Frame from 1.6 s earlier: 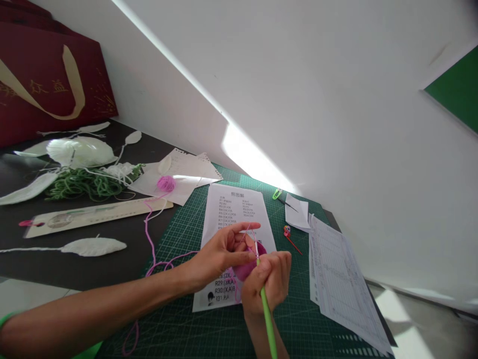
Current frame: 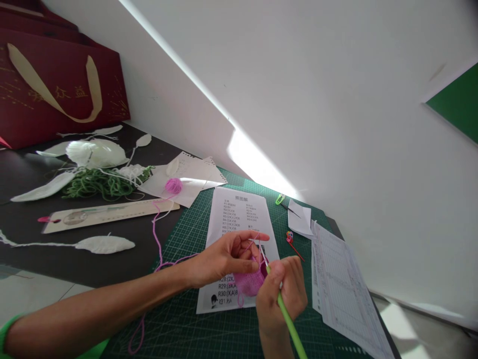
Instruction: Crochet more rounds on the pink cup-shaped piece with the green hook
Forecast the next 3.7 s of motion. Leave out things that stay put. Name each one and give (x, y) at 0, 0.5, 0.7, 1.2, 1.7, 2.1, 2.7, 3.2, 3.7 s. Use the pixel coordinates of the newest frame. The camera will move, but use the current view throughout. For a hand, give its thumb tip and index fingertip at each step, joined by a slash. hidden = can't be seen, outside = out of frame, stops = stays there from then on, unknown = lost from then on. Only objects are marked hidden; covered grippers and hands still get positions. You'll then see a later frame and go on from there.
pink cup-shaped crochet piece: (250, 278) (250, 277) (252, 276) (264, 264) (262, 268) (253, 279) (252, 273) (254, 275) (251, 281)
green crochet hook: (284, 310) (283, 310) (285, 310) (299, 308) (307, 278) (298, 276) (281, 256) (286, 270) (290, 282)
left hand: (264, 269)/(272, 241) (264, 268)/(266, 227) (263, 255)/(266, 225) (261, 247)/(270, 247) (258, 240)/(268, 229) (264, 253)/(270, 225) (256, 241)/(255, 210) (255, 249)/(258, 212) (253, 258)/(266, 221)
right hand: (277, 266)/(266, 276) (271, 272)/(261, 266) (278, 272)/(263, 270) (289, 271)/(275, 264) (291, 246)/(274, 265) (276, 243)/(264, 265) (272, 271)/(268, 275) (265, 282)/(257, 265) (259, 273)/(257, 281)

